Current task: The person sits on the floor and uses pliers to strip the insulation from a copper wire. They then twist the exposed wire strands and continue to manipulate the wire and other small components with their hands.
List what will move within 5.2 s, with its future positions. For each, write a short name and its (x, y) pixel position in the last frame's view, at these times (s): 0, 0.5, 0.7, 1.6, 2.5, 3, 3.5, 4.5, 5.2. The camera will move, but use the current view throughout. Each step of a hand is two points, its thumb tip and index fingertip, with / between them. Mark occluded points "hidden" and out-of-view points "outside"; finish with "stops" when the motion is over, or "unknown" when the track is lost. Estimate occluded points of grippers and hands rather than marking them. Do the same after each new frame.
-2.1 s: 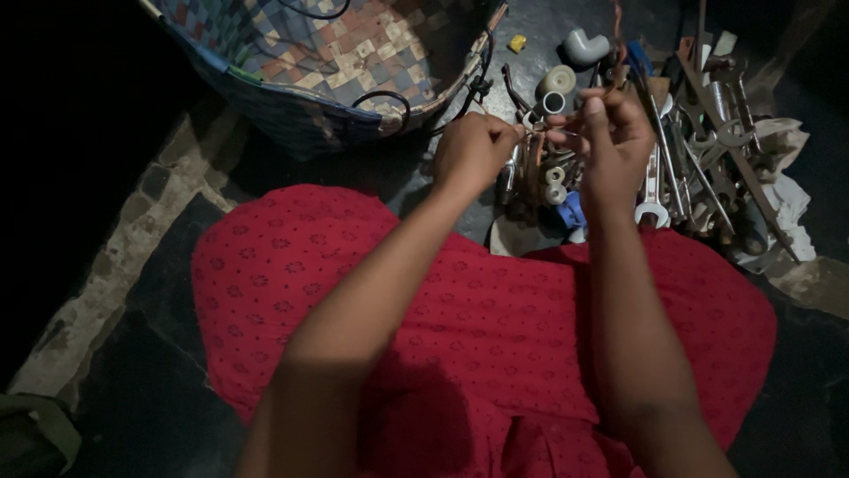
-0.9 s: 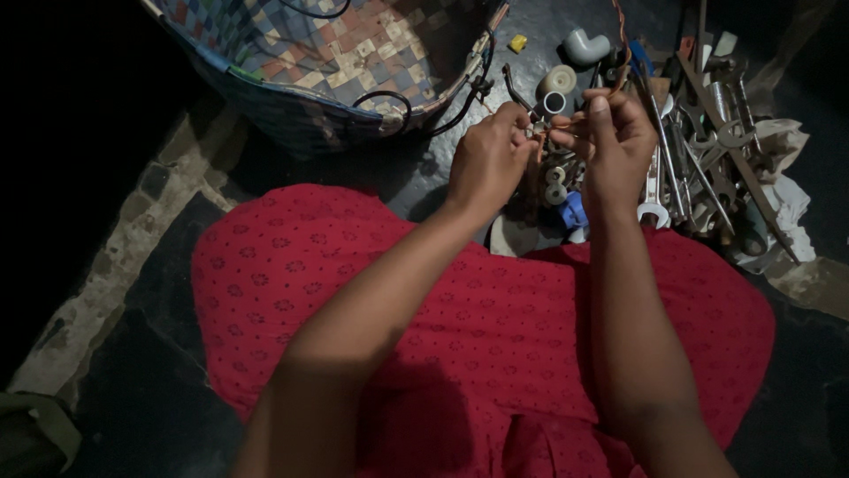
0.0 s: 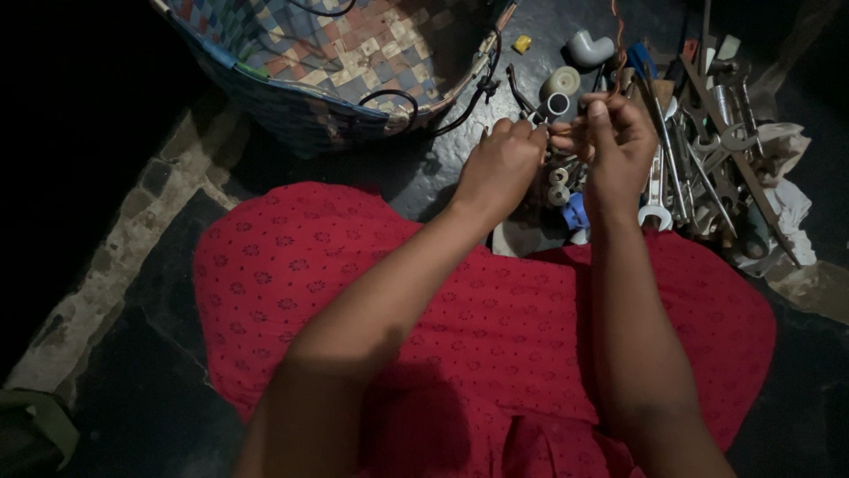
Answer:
twisted orange wire: (584, 119) (588, 118) (593, 117) (595, 117) (614, 114) (608, 112) (610, 119) stops
left hand: (536, 151)/(537, 141) (532, 154)/(542, 145) (533, 155)/(545, 142) (532, 162)/(551, 142) (547, 130)/(544, 134) (536, 123)/(549, 133) (543, 132)/(530, 131) (551, 146)/(541, 138) (529, 164)/(540, 152)
right hand: (598, 101)/(586, 101) (605, 100)/(593, 97) (609, 97)/(598, 95) (612, 99)/(600, 97) (637, 89)/(628, 82) (629, 90)/(617, 84) stops

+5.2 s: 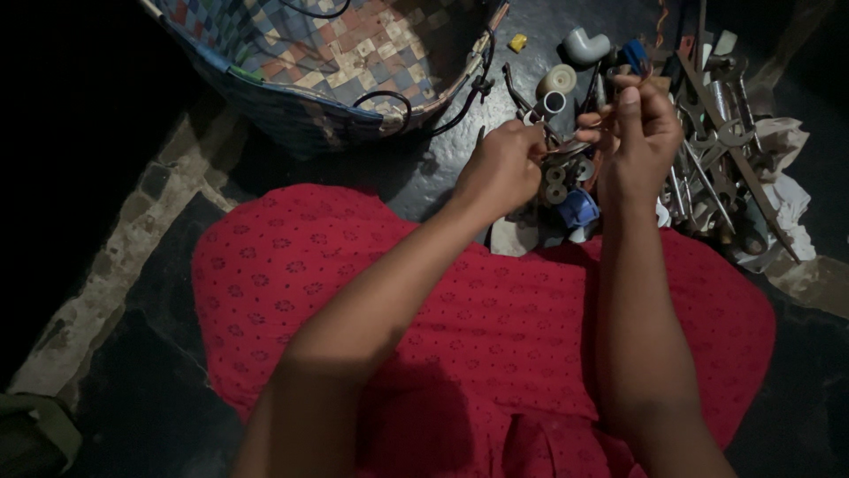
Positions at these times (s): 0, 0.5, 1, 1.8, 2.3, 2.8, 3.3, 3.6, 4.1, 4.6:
twisted orange wire: (610, 118) (617, 112) (630, 108) (628, 108) (627, 113) (627, 115) (627, 114) (624, 117) (616, 116) (624, 114)
left hand: (527, 162)/(538, 150) (547, 173)/(548, 160) (566, 149)/(570, 132) (563, 132)/(579, 128) (537, 104)/(527, 115) (537, 113)/(527, 119) (536, 117)/(537, 98) (532, 143)/(535, 132) (538, 133)/(531, 136) (543, 142)/(543, 129)
right hand: (629, 87)/(616, 82) (637, 86)/(623, 78) (657, 83)/(643, 79) (650, 84)/(639, 80) (663, 86)/(647, 73) (658, 86)/(643, 75) (656, 86)/(641, 76) (651, 84)/(637, 76) (644, 86)/(628, 77) (652, 85)/(636, 77)

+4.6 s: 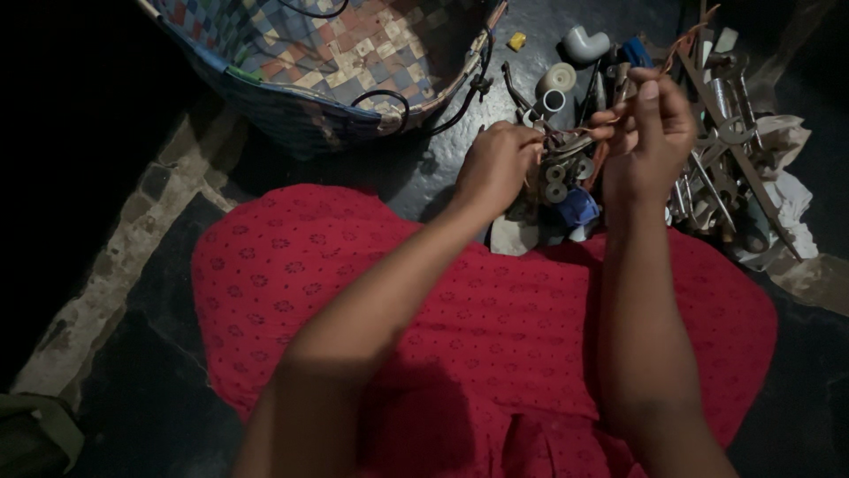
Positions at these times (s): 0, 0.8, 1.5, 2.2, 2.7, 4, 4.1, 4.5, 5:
twisted orange wire: (624, 114) (630, 114) (626, 111) (625, 112) (629, 110) (641, 111) (641, 112) (636, 112) (629, 113)
left hand: (543, 142)/(543, 129) (545, 172)/(552, 157) (539, 173)/(545, 163) (537, 179)/(547, 165) (519, 172)/(551, 158) (531, 127)/(525, 125) (533, 126)/(528, 121) (538, 147)/(533, 129) (522, 144)/(521, 129)
right hand: (651, 85)/(636, 77) (663, 84)/(648, 73) (653, 83)/(638, 75) (653, 82)/(637, 75) (660, 82)/(643, 75) (681, 81)/(669, 72) (682, 82)/(669, 72) (669, 81)/(657, 75) (658, 83)/(642, 77)

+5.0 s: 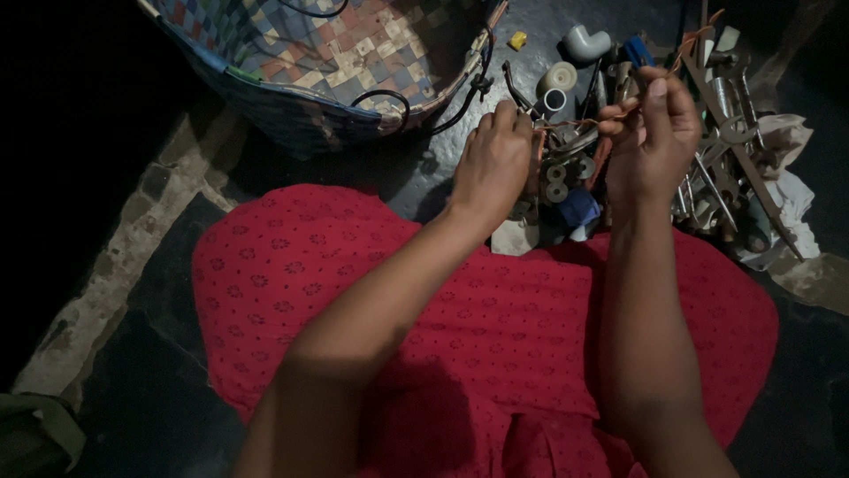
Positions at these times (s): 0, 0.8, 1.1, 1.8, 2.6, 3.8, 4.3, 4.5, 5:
twisted orange wire: (629, 112) (630, 111) (633, 111) (638, 112) (655, 112) (650, 121) stops
left hand: (522, 142)/(521, 128) (520, 143)/(531, 127) (527, 136)/(537, 128) (539, 146)/(550, 144) (545, 131)/(549, 145) (571, 168)/(591, 160) (575, 179)/(595, 168) (575, 182)/(595, 166) (580, 198)/(605, 180)
right hand: (658, 80)/(642, 75) (659, 80)/(645, 74) (664, 79)/(649, 71) (676, 77)/(660, 70) (695, 77)/(682, 68) (687, 76)/(673, 64) stops

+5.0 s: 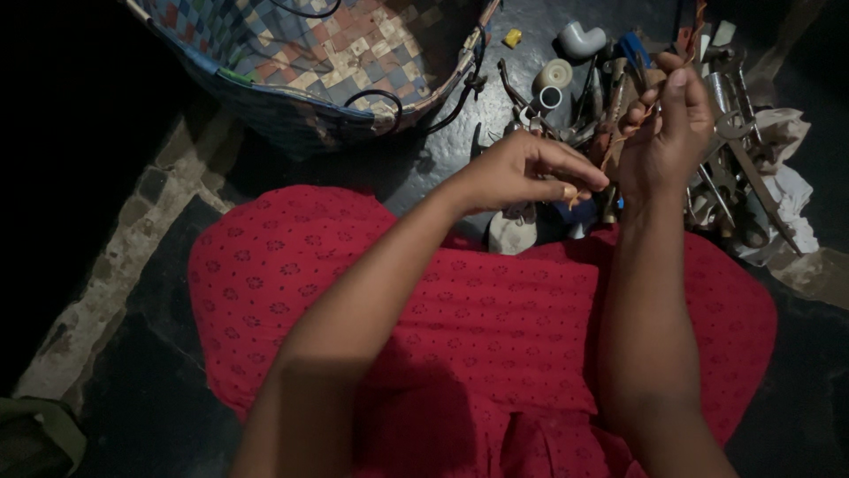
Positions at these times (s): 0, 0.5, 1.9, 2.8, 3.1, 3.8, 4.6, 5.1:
twisted orange wire: (645, 118) (644, 118) (644, 117) (621, 100) (615, 107) (633, 119) (594, 127) (593, 126)
left hand: (576, 196)/(600, 178) (571, 202)/(599, 182) (573, 157)/(588, 144) (534, 97)/(542, 89) (532, 95)/(541, 90) (537, 120)/(523, 87) (518, 123)/(504, 113) (516, 118)/(521, 99)
right hand: (681, 75)/(665, 62) (681, 75)/(666, 63) (680, 73)/(664, 63) (652, 75)/(631, 68) (644, 78)/(624, 71) (668, 80)/(646, 87) (597, 128)/(581, 122) (614, 94)/(602, 117)

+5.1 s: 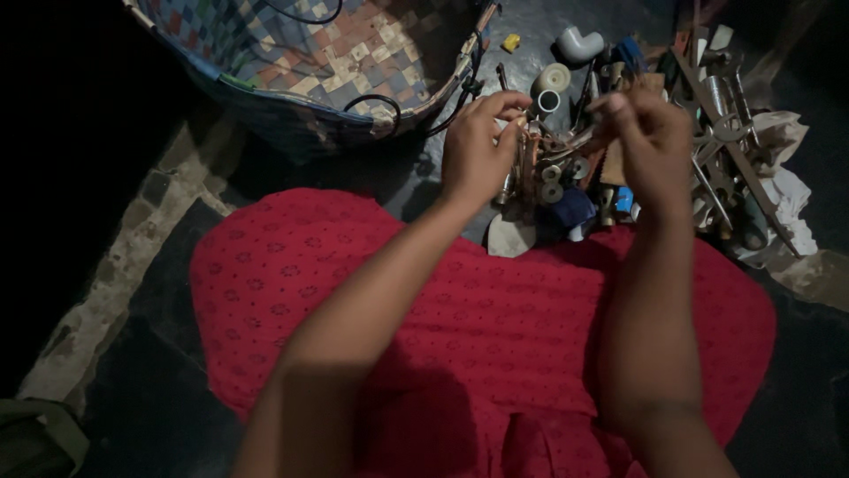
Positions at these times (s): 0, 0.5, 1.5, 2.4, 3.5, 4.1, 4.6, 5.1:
twisted orange wire: (593, 130) (633, 123) (536, 210) (537, 206) (537, 207) (547, 207) (551, 200) (544, 208)
left hand: (517, 122)/(522, 103) (507, 139)/(516, 128) (543, 137)/(561, 117) (522, 133)/(528, 109) (524, 126)/(516, 118) (522, 135)/(521, 132) (530, 139)/(530, 140) (525, 160)/(525, 155)
right hand: (614, 98)/(602, 121) (717, 79)/(706, 68) (538, 168)/(535, 169) (540, 156)/(534, 144) (534, 156)/(534, 145) (535, 150)/(539, 143) (538, 145)/(539, 140) (531, 154)/(534, 142)

